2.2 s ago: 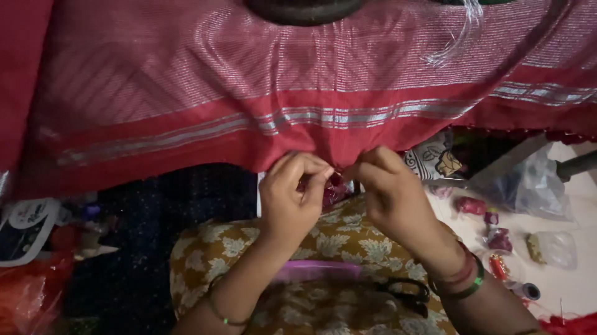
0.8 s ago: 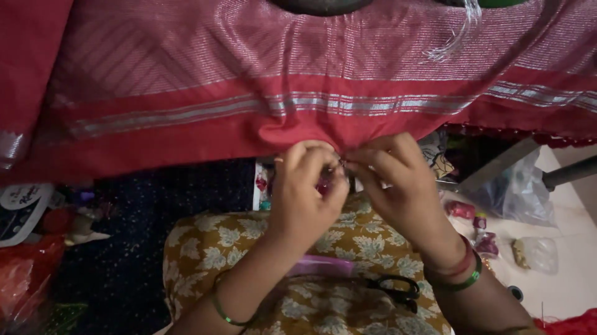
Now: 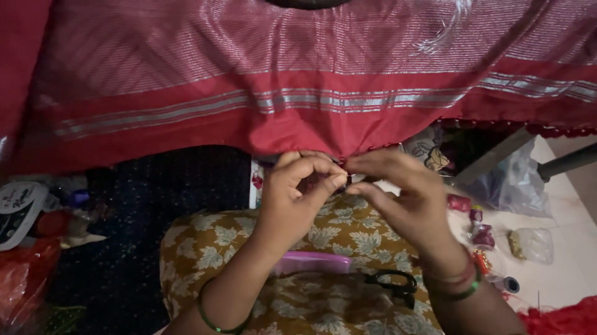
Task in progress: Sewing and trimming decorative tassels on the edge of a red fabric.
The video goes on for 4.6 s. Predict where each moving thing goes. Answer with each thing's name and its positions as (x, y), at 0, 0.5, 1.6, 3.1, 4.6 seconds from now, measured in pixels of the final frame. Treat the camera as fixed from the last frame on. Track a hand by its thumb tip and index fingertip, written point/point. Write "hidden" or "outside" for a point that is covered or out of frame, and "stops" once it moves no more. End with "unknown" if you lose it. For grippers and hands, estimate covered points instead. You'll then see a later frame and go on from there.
black-handled scissors: (366, 278) (366, 278) (371, 284) (426, 199) (421, 184)
red fabric with silver stripes and tassels: (308, 74) (307, 78) (306, 107) (284, 56) (291, 64)
sewing needle with thread: (347, 175) (349, 172) (324, 160) (315, 162) (314, 178)
left hand: (342, 180)/(338, 172) (328, 167)/(335, 163) (324, 171)/(321, 168) (312, 173)/(315, 164) (308, 188)/(314, 187)
right hand: (353, 188)/(354, 169) (371, 171)/(384, 173) (409, 315)/(392, 287) (457, 242)/(467, 220) (476, 214)/(475, 191)

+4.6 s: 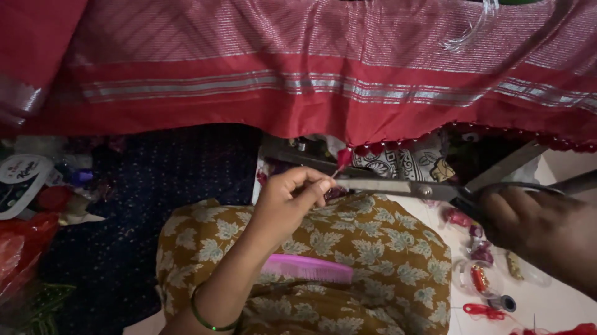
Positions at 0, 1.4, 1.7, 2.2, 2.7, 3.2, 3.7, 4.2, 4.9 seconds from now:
black-handled scissors: (438, 192) (352, 226) (351, 226) (379, 255) (396, 270) stops
pink plastic comb: (306, 269) (306, 269) (306, 269) (306, 269) (306, 269) (306, 269) (306, 269) (317, 264) (424, 182)
red fabric with silver stripes and tassels: (317, 61) (310, 63) (334, 86) (334, 86) (334, 86) (334, 86) (334, 86) (334, 86) (339, 75)
sewing needle with thread: (333, 176) (331, 186) (330, 189) (327, 187) (344, 214) hidden hidden hidden hidden
left hand: (326, 185)/(332, 185) (329, 190)/(328, 195) (327, 190)/(325, 194) (325, 197)/(324, 196) (337, 225)/(336, 221) (327, 225)/(325, 220) (311, 172)/(312, 156) (342, 149)/(340, 153) (372, 149)/(371, 159)
right hand: (492, 226)/(493, 203) (361, 282)/(357, 269) (359, 277)/(357, 275) (405, 286)/(399, 275) (353, 208)/(353, 207) (341, 242)/(339, 228) (503, 274)/(502, 273) (371, 265)/(363, 256) (423, 185)/(426, 176)

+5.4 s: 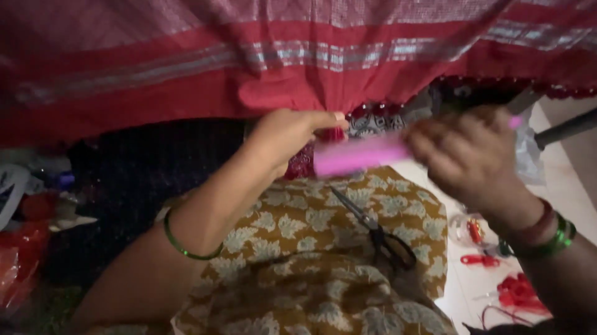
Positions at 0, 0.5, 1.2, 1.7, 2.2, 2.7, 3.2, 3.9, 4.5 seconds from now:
black-handled scissors: (371, 224) (371, 224) (408, 239) (424, 157) (394, 144) (388, 148) (412, 198) (415, 243) (414, 244)
pink plastic comb: (401, 149) (309, 252) (313, 237) stops
red fabric with silver stripes and tassels: (303, 37) (295, 37) (283, 32) (277, 27) (273, 30) (275, 28) (289, 27) (297, 40) (299, 43)
left hand: (337, 117)/(342, 125) (328, 146)/(334, 145) (318, 119)/(329, 122) (316, 127)/(325, 124) (314, 132)/(325, 137) (314, 131)/(322, 131) (319, 110)/(331, 105) (321, 121)/(331, 122) (300, 105)/(328, 114)
right hand: (399, 150)/(397, 141) (349, 251)/(341, 237) (426, 267)/(423, 249) (454, 215)/(464, 177) (428, 192)/(443, 147) (424, 198)/(434, 169) (438, 233)/(442, 218) (416, 272)/(415, 252) (421, 265)/(416, 263)

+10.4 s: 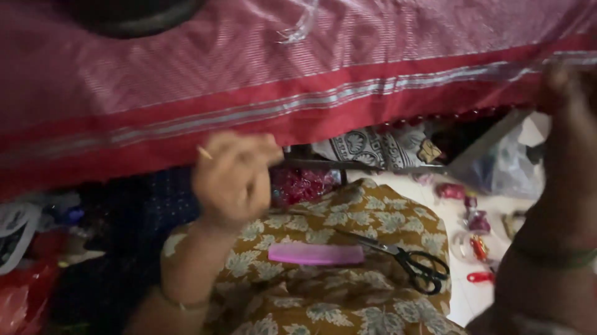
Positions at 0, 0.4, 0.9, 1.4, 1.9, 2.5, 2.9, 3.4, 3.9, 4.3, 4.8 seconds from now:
black-handled scissors: (396, 252) (396, 252) (420, 272) (412, 299) (422, 301) (422, 301) (409, 296) (444, 311) (587, 135) (563, 82) (549, 80)
red fabric with silver stripes and tassels: (303, 74) (335, 76) (365, 63) (376, 54) (337, 71) (337, 71) (337, 71) (377, 55) (334, 40) (321, 40) (323, 37)
left hand: (260, 153)/(279, 151) (369, 150)/(370, 141) (393, 112)/(408, 119) (430, 111)/(436, 110) (334, 108)/(351, 112) (330, 156)/(337, 156) (376, 106)/(410, 100) (403, 119)/(420, 113) (426, 74)/(431, 60) (413, 67)/(423, 58) (422, 66)/(431, 58)
right hand: (547, 87)/(551, 83) (473, 254)/(473, 246) (418, 303)/(424, 281) (428, 318)/(423, 298) (512, 307)/(510, 295) (477, 303)/(475, 294) (429, 318)/(425, 298) outside/(450, 319) (561, 215)/(577, 173) (561, 166)/(592, 111) (555, 160)/(564, 109)

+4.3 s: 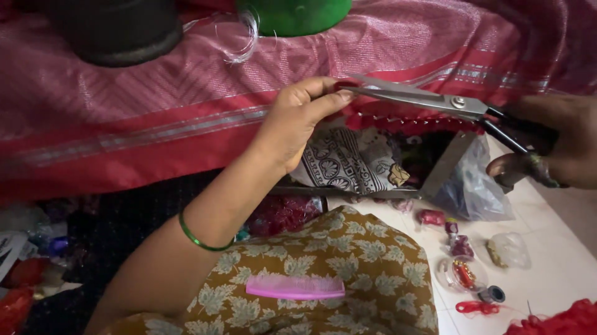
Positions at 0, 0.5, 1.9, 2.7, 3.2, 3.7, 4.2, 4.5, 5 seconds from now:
black-handled scissors: (471, 107) (459, 106) (457, 102) (433, 232) (423, 288) (371, 322) stops
red fabric with silver stripes and tassels: (275, 82) (276, 79) (272, 84) (277, 86) (300, 92) (304, 94) (282, 96) (307, 89) (323, 98)
left hand: (345, 98)/(353, 92) (350, 97)/(358, 91) (339, 99)/(345, 95) (341, 105)/(344, 100) (345, 192)/(348, 183) (312, 138)/(330, 138) (291, 140)/(310, 141) (308, 142)/(317, 143) (319, 143)/(338, 146)
right hand: (489, 178)/(505, 131) (483, 173)/(483, 130) (491, 165)/(489, 126) unknown

